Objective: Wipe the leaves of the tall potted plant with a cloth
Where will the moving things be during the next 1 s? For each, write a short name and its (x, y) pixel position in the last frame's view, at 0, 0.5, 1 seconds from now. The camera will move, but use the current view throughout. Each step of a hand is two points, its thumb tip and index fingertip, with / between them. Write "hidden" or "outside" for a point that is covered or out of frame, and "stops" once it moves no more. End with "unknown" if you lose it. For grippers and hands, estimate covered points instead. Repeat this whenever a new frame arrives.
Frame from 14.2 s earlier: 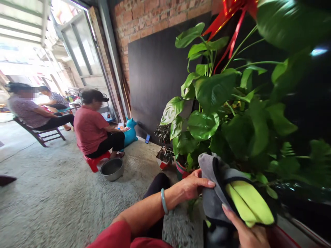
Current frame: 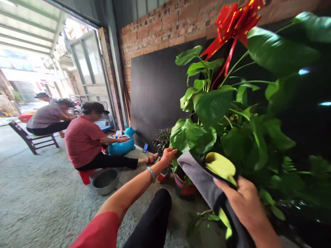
gray and yellow-green cloth: (215, 185) (257, 189) (252, 191)
left hand: (181, 149)/(178, 152) (201, 169)/(202, 168) unknown
right hand: (216, 170)/(217, 170) (257, 180)/(262, 177) (252, 174)/(256, 177)

